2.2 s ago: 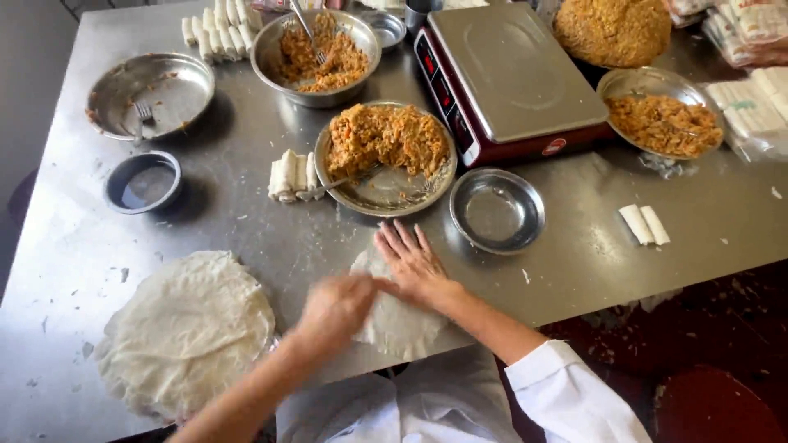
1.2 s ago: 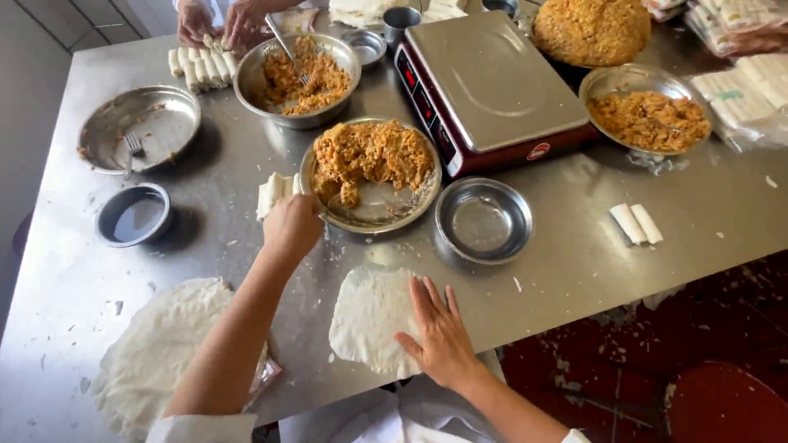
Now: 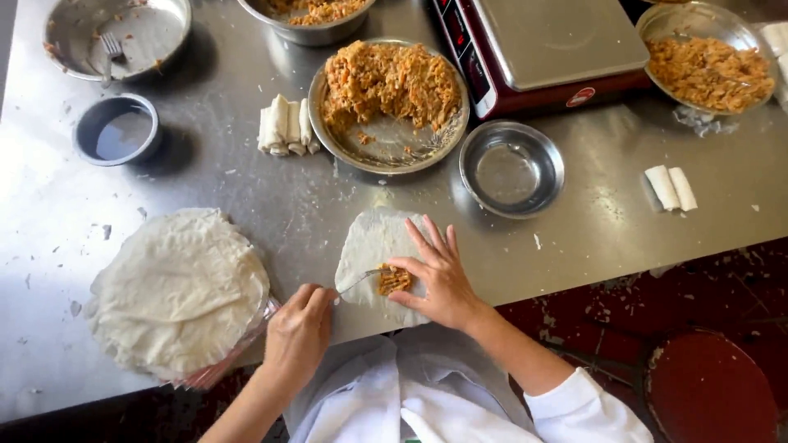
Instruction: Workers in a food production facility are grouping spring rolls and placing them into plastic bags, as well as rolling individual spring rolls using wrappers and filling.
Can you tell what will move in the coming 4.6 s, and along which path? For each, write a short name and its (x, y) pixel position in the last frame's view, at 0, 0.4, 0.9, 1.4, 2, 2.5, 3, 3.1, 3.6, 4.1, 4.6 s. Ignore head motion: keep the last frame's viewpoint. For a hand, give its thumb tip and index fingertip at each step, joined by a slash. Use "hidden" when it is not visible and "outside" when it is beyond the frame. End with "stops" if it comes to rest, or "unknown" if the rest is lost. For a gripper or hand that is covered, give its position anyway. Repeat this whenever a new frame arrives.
thin wrapper / spring roll: (382, 261) (382, 261) (384, 236) (380, 246) (397, 239) (384, 234) (387, 230) (388, 232) (387, 220) (373, 211) (375, 207)
metal fork: (361, 279) (358, 147) (343, 142) stops
stack of round wrappers: (179, 293) (179, 293) (179, 293) (179, 293) (179, 293) (179, 293) (179, 293) (179, 293) (179, 293) (179, 293) (153, 301)
left hand: (326, 299)/(332, 293) (336, 165)/(343, 164) (394, 255)/(396, 214) (351, 263)/(359, 241) (381, 265)/(388, 255) (374, 264)/(387, 248) (380, 250)/(382, 246) (377, 247)/(381, 243) (369, 229)/(374, 220) (287, 250)/(295, 202) (233, 343)/(183, 311)
right hand: (389, 298)/(386, 260) (419, 327)/(415, 311) (400, 222)/(401, 219) (397, 255)/(385, 253) (432, 260)/(420, 240) (387, 270)/(391, 247) (390, 245)/(391, 222) (388, 247)/(391, 223) (393, 227)/(391, 208) (377, 226)/(369, 201) (278, 304)/(275, 298)

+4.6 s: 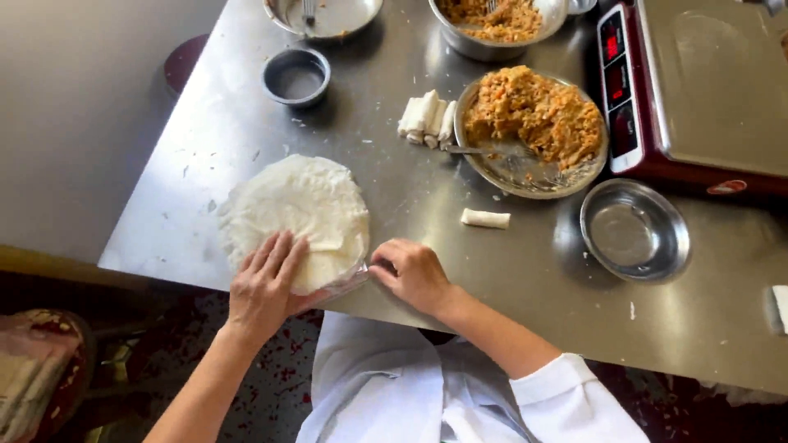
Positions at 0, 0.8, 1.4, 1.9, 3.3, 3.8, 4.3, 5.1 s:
stack of round wrappers: (295, 224) (270, 174) (299, 220) (291, 227) stops
printed plastic lumpia bag: hidden (313, 247) (511, 297) (519, 307) stops
bunch of spring rolls: (425, 119) (425, 119) (425, 119) (427, 116) (451, 233) (514, 278) (493, 276) (477, 257)
left hand: (327, 287)/(304, 242) (236, 214)/(241, 188) (339, 258)/(339, 199) (421, 145)/(437, 111) (437, 239)/(446, 206) (492, 299)/(507, 267) (445, 219)/(454, 202) (457, 251)/(468, 224)
right hand: (372, 270)/(372, 264) (338, 206)/(343, 212) (511, 345)/(516, 325) (459, 230)/(462, 209) (467, 232)/(463, 211) (503, 270)/(492, 246) (480, 250)/(480, 236) (470, 259)/(471, 250)

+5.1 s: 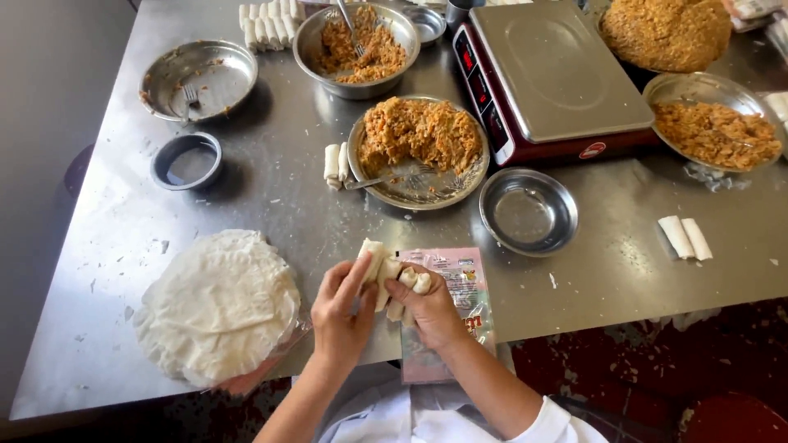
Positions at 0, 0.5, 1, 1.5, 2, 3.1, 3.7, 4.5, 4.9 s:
printed plastic lumpia bag: (448, 315) (448, 315) (448, 315) (448, 315) (448, 315) (448, 315) (448, 315) (448, 315) (432, 309)
bunch of spring rolls: (394, 281) (394, 283) (394, 293) (408, 297) (423, 291) (418, 300) (410, 286) (402, 301) (346, 326)
single spring roll: hidden hidden hidden hidden hidden (329, 180) (321, 196) stops
left hand: (367, 284)/(365, 257) (380, 302)/(363, 268) (372, 300)/(361, 265) (367, 297)/(367, 276) (319, 184)/(327, 174) (325, 193)/(321, 180) (371, 291)/(375, 263) (400, 336)/(383, 258) (346, 348)/(330, 297)
right hand: (386, 285)/(387, 276) (389, 294)/(390, 271) (401, 288)/(387, 265) (398, 297)/(394, 267) (416, 287)/(416, 270) (407, 281)/(405, 262) (408, 283)/(400, 254) (418, 278)/(416, 251) (394, 317)/(389, 281)

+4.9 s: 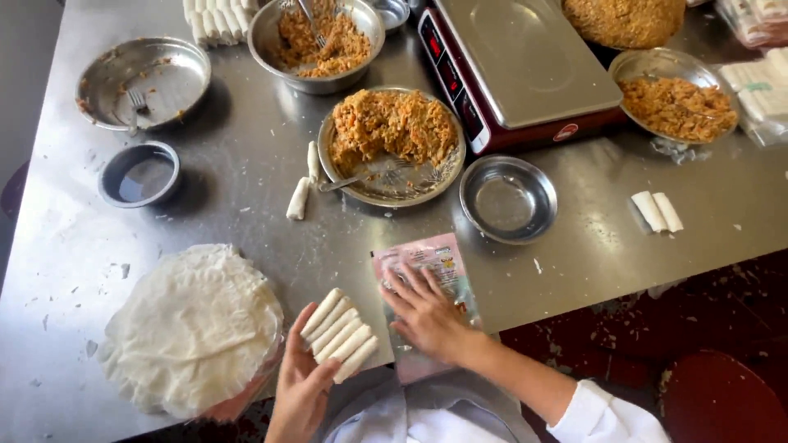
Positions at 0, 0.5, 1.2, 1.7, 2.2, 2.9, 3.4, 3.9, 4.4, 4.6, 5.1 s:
printed plastic lumpia bag: (425, 305) (397, 286) (397, 281) (398, 279) (384, 285) (414, 309) (392, 316) (392, 318) (407, 282) (402, 285) (411, 280)
bunch of spring rolls: (339, 335) (333, 332) (353, 324) (342, 396) (343, 372) (339, 363) (343, 341) (365, 333) (386, 303) stops
left hand: (340, 356)/(318, 304) (337, 360)/(306, 304) (348, 352)/(325, 297) (335, 421)/(333, 357) (342, 385)/(317, 348) (352, 387)/(329, 350) (348, 369)/(328, 328) (369, 353)/(356, 317) (390, 343)/(359, 293) (353, 368)/(349, 336) (347, 338)/(351, 340)
right hand: (386, 318)/(378, 281) (485, 214)/(493, 214) (385, 369)/(387, 302) (418, 338)/(402, 330) (378, 346)/(376, 334) (360, 376)/(333, 374) (428, 330)/(415, 290) (435, 335)/(419, 296) (403, 328)/(390, 276) (393, 345)/(388, 274) (359, 327)/(342, 304)

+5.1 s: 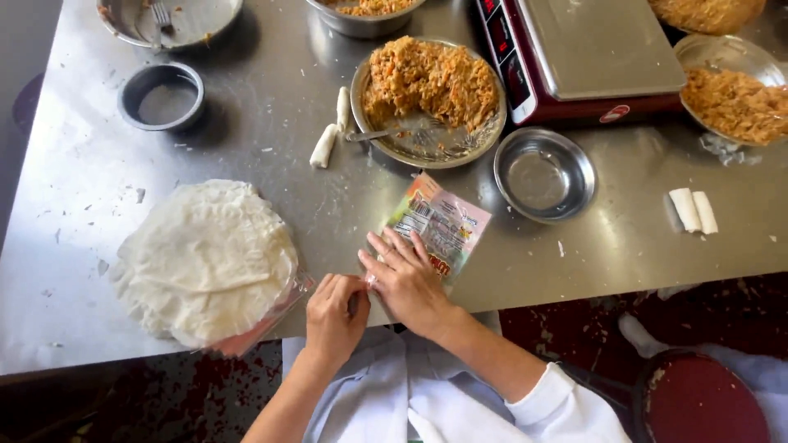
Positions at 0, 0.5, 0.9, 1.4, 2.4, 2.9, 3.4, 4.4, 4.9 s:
printed plastic lumpia bag: (431, 241) (422, 247) (424, 248) (440, 248) (434, 257) (455, 237) (440, 248) (422, 248) (263, 109)
bunch of spring rolls: (407, 262) (409, 263) (427, 271) (453, 247) (457, 233) (474, 237) (458, 246) (440, 242) (277, 92)
left hand: (361, 289)/(366, 291) (358, 310)/(359, 316) (415, 321)/(427, 312) (428, 306)/(441, 290) (398, 306)/(406, 291) unknown
right hand: (373, 281)/(358, 255) (406, 292)/(393, 260) (432, 314)/(427, 302) (424, 319)/(418, 315) (418, 276)/(409, 237) (399, 329)/(378, 287) (396, 339)/(378, 294) (445, 311)/(433, 272) (455, 293)/(449, 268)

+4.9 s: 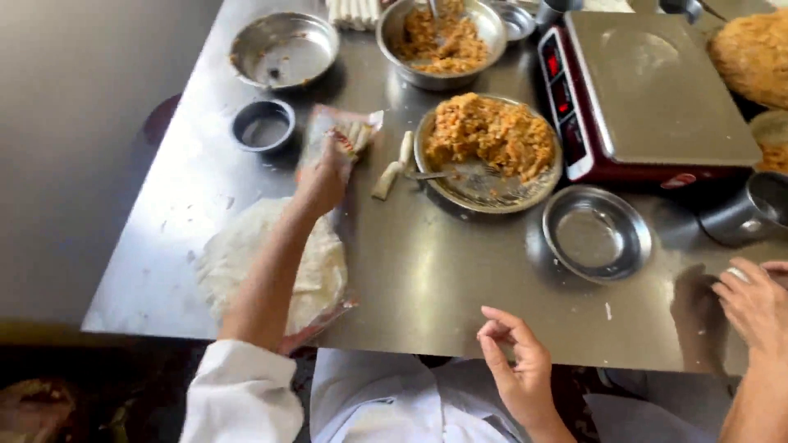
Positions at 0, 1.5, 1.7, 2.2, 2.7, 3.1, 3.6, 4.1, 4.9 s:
metal fork: (433, 175) (433, 175) (433, 175) (433, 175) (433, 175) (449, 176) (469, 177) (491, 179) (489, 184)
thin round wrapper: hidden (486, 348) (493, 322) (462, 294) (457, 295) (459, 292) (465, 296) stops
left hand: (335, 175)/(339, 150) (456, 335)/(467, 292) (450, 303)/(449, 286) (429, 335)/(439, 346) (433, 318)/(443, 317) (447, 171)/(452, 173) (474, 181)/(481, 185) (469, 189)/(468, 197) (457, 191)/(473, 190)
right hand: (488, 340)/(485, 314) (498, 335)/(471, 293) (549, 253)/(538, 230) (532, 254)/(539, 237) (432, 290)/(445, 242) (461, 316)/(483, 262) (518, 315)/(524, 285) (516, 313)/(517, 295) (513, 314)/(518, 294)

